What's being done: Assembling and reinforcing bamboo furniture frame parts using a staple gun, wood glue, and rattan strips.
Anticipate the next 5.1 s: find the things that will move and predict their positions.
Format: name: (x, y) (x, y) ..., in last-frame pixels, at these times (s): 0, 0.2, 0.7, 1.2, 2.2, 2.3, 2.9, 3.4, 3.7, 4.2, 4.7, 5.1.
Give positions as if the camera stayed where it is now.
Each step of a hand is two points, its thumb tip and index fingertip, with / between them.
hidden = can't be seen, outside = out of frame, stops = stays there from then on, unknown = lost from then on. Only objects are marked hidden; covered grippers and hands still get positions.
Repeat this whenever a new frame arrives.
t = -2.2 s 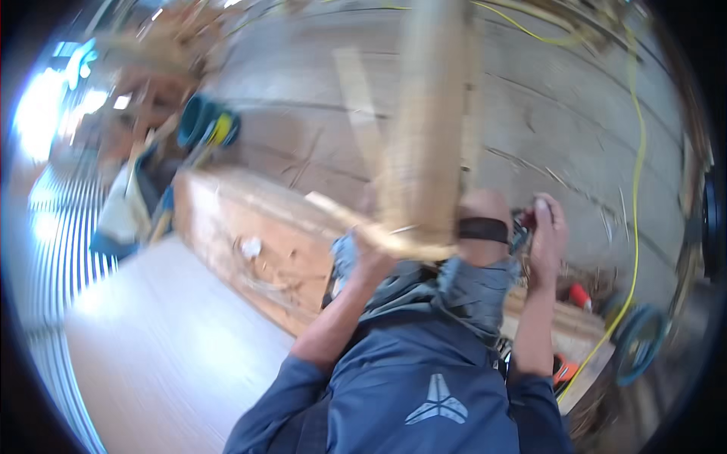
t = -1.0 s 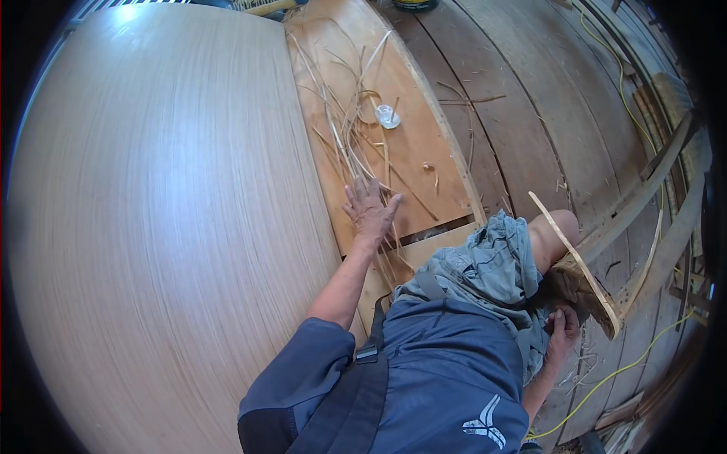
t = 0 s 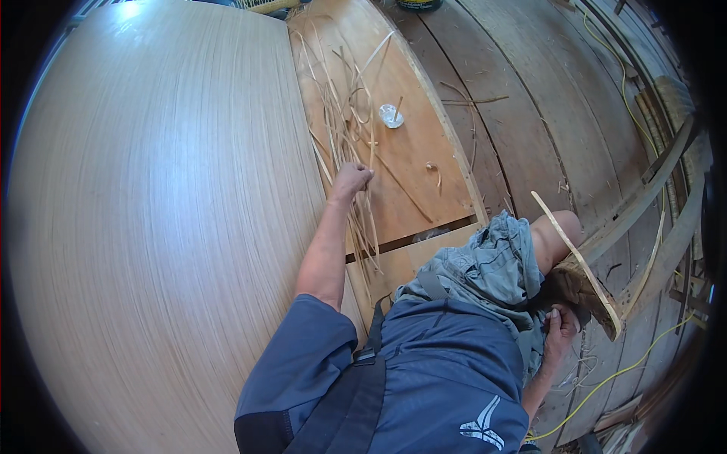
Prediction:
curved rattan strip: (373, 145) (368, 144) (371, 163) (374, 174) (550, 309) (574, 340) (625, 342) (619, 334) hidden hidden hidden hidden
bunch of thin rattan strips: (344, 136) (344, 136) (344, 136) (344, 136) (344, 136) (344, 136) (344, 136) (344, 136) (344, 136) (343, 148) (338, 152) (334, 152)
left hand: (371, 172)/(369, 172) (368, 172)/(369, 169) (376, 186)/(377, 171) (382, 196)/(384, 191) (503, 361)/(514, 346) (533, 350)/(546, 332) (580, 319)/(580, 314) (576, 351)/(578, 344) (430, 178)/(426, 164) (350, 158)/(345, 164) (339, 168)/(335, 169) (333, 166)/(325, 164)
right hand: (556, 310)/(554, 308) (556, 307)/(554, 305) (548, 303)/(546, 301) (543, 298)/(541, 294) (537, 315)/(535, 310) (556, 338)/(553, 334) (621, 322)/(621, 316) (619, 358)/(624, 353) (621, 399)/(632, 352) (550, 350)/(553, 331) (542, 332)/(542, 318) (542, 325)/(543, 311)

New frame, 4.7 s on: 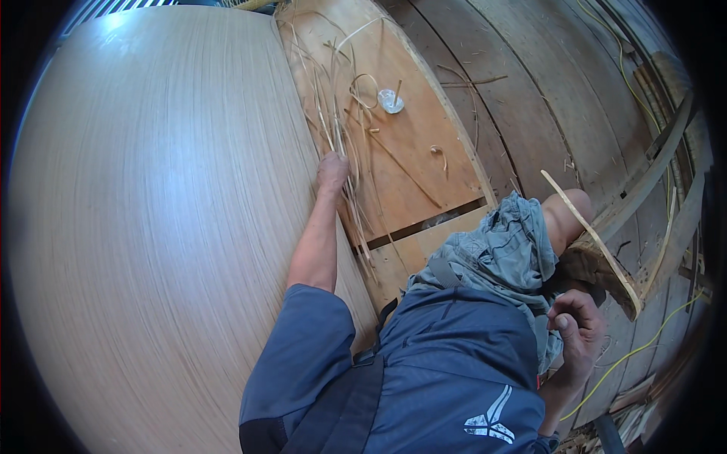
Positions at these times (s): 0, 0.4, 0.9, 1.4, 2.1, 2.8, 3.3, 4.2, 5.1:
bunch of thin rattan strips: (338, 142) (335, 143) (326, 127) (339, 134) (358, 133) (360, 132) (353, 132) (350, 128) (335, 131)
left hand: (341, 158)/(337, 160) (335, 157)/(326, 155) (320, 143)/(321, 145) (338, 146)/(336, 147) (346, 152)/(341, 155) (356, 142)/(345, 146) (335, 143)/(336, 143) (307, 123)/(307, 121) (339, 145)/(339, 145)
right hand: (562, 316)/(560, 301) (562, 309)/(561, 293) (559, 302)/(559, 288) (555, 297)/(555, 283) (546, 293)/(548, 283) (539, 290)/(541, 282) (542, 289)/(543, 280) (537, 285)/(538, 279) unknown

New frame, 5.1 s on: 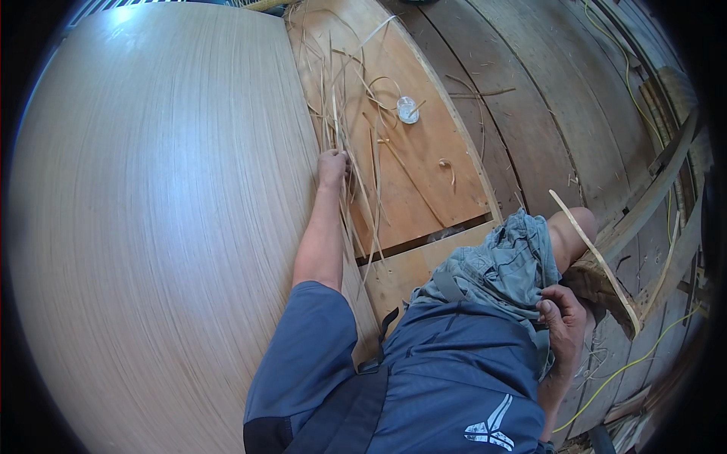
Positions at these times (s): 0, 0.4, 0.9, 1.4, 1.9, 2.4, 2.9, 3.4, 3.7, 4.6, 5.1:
short flat rattan strip: (336, 119) (336, 119) (340, 128) (343, 137) (346, 145) (360, 176) (460, 222) (582, 351) (572, 392) (633, 364) (638, 349)
bunch of thin rattan strips: (343, 138) (347, 139) (349, 148) (353, 152) (369, 143) stops
orange pneumatic staple gun: hidden hidden hidden hidden hidden hidden hidden (512, 450) (512, 450) (490, 432) (526, 453)
left hand: (346, 153)/(345, 153) (338, 151)/(342, 151) (337, 159)/(339, 158) (347, 160)/(349, 160) (343, 165)/(343, 166) (356, 181)/(362, 180) (458, 225)/(460, 216) (526, 312)/(536, 309) (540, 360)/(538, 352) (605, 337)/(588, 341) (617, 326)/(605, 331)

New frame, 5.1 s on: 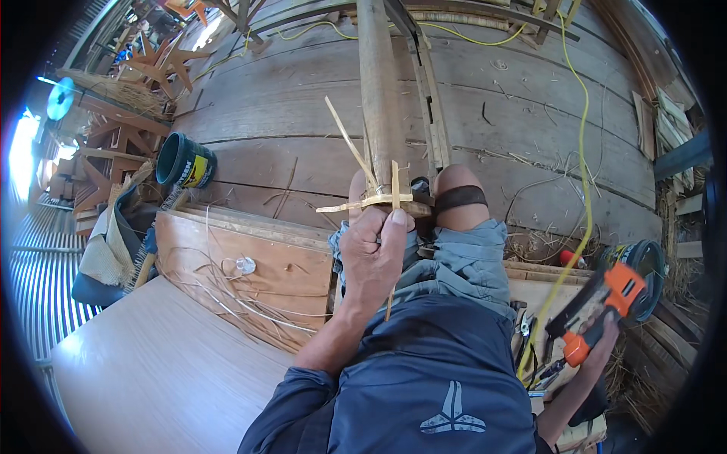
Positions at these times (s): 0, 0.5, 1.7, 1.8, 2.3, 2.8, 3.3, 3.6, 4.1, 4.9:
short flat rattan strip: (395, 208) (394, 204) (386, 205) (384, 205) (396, 208) (406, 227) (403, 200) (411, 188) (431, 183) (427, 191)
orange pneumatic staple gun: (599, 310) (530, 222) (442, 223) (439, 223) (515, 243) (541, 312) (454, 320) (434, 320) (435, 321) (439, 324)
left hand: (396, 214)/(407, 225) (394, 211)/(408, 223) (406, 218)/(406, 234) (405, 217)/(404, 236) (407, 213)/(405, 229) (400, 234)/(402, 249) (389, 206)/(395, 222) (394, 199)/(396, 210) (407, 196)/(406, 208) (404, 197)/(405, 206)
right hand: (611, 314)/(602, 311) (545, 283)/(520, 243) (491, 283)/(478, 245) (492, 278)/(479, 245) (546, 290)/(528, 251) (512, 296)/(507, 290) (460, 301)/(463, 268) (441, 299)/(446, 268) (442, 298)/(451, 264) (445, 294)/(456, 268)

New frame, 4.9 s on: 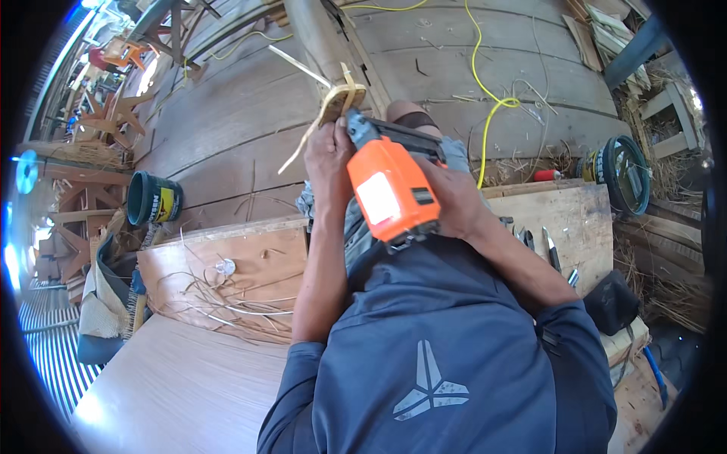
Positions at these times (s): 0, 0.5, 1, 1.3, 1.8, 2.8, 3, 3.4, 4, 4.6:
wooden furniture frame: (329, 48) (329, 48) (329, 48) (329, 48) (329, 48) (314, 56) (319, 62) (312, 60) stops
short flat rattan strip: (350, 93) (346, 97) (345, 104) (349, 103) (332, 112) (342, 100) stops
orange pneumatic staple gun: (392, 187) (457, 168) (478, 167) (483, 170) (556, 189) (559, 242) stops
black-handled shears: (525, 239) (525, 239) (525, 239) (525, 239) (525, 239) (524, 243) (533, 216) (398, 159) (261, 84) (199, 207)
narrow rattan strip piece: (300, 66) (300, 66) (300, 66) (300, 66) (300, 66) (300, 66) (300, 66) (300, 66) (251, 83) (294, 108)
left hand: (341, 123)/(347, 137) (342, 121)/(348, 139) (342, 135)/(345, 147) (343, 139)/(339, 150) (331, 150)/(326, 153) (339, 125)/(319, 122) (338, 125)/(313, 122) (291, 106)/(287, 103) (263, 82)/(281, 78) (291, 121)/(297, 131)
right hand: (411, 202)/(409, 166) (463, 218)/(466, 159) (491, 210)/(491, 166) (496, 211)/(497, 173) (552, 215)/(568, 201) (521, 263)/(529, 253) (542, 229)/(544, 222) (468, 178)/(469, 174) (376, 54)/(369, 49) (351, 152)/(371, 176)

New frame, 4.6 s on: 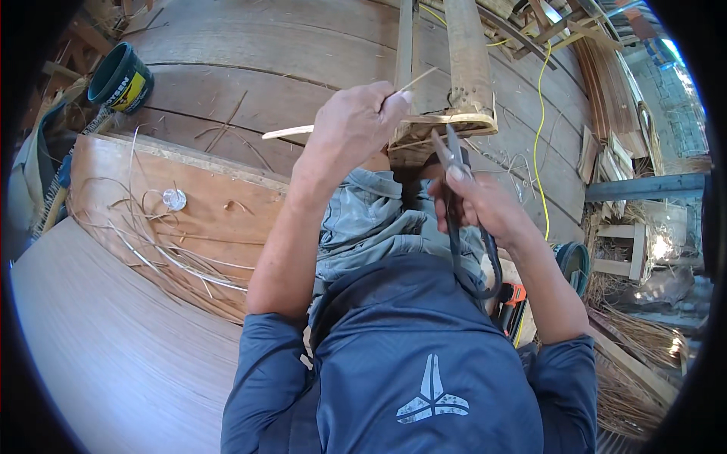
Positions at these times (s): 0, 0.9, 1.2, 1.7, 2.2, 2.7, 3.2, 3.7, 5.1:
wooden furniture frame: (457, 62) (457, 62) (457, 62) (457, 62) (457, 59) (444, 72) (441, 85) (437, 84) (436, 50)
short flat rattan strip: (466, 133) (433, 134) (443, 140) (458, 130) (482, 112) stops
black-handled shears: (463, 204) (529, 162) (537, 154) (488, 147) (568, 245) (542, 306) stops
dark metal hammer: hidden hidden hidden hidden hidden hidden (507, 226) (458, 155) (463, 296)
narrow rattan strip piece: (409, 85) (396, 171) (386, 179) (378, 180) (398, 117) (389, 121) (394, 108) (394, 97) (338, 72)
left hand: (402, 97)/(386, 107) (405, 177)/(395, 176) (402, 188)/(395, 196) (394, 188)/(388, 197) (409, 129)/(402, 109) (409, 136)/(400, 111) (419, 118)/(411, 105) (420, 117)/(407, 106) (337, 108)/(342, 95)
right hand: (447, 173)/(436, 200) (455, 166)/(449, 157) (457, 164)/(451, 157) (441, 164)/(436, 152) (483, 254)/(488, 260) (467, 287)/(464, 289) (497, 234)/(498, 224) (473, 174)/(478, 164) (470, 283)/(472, 287)

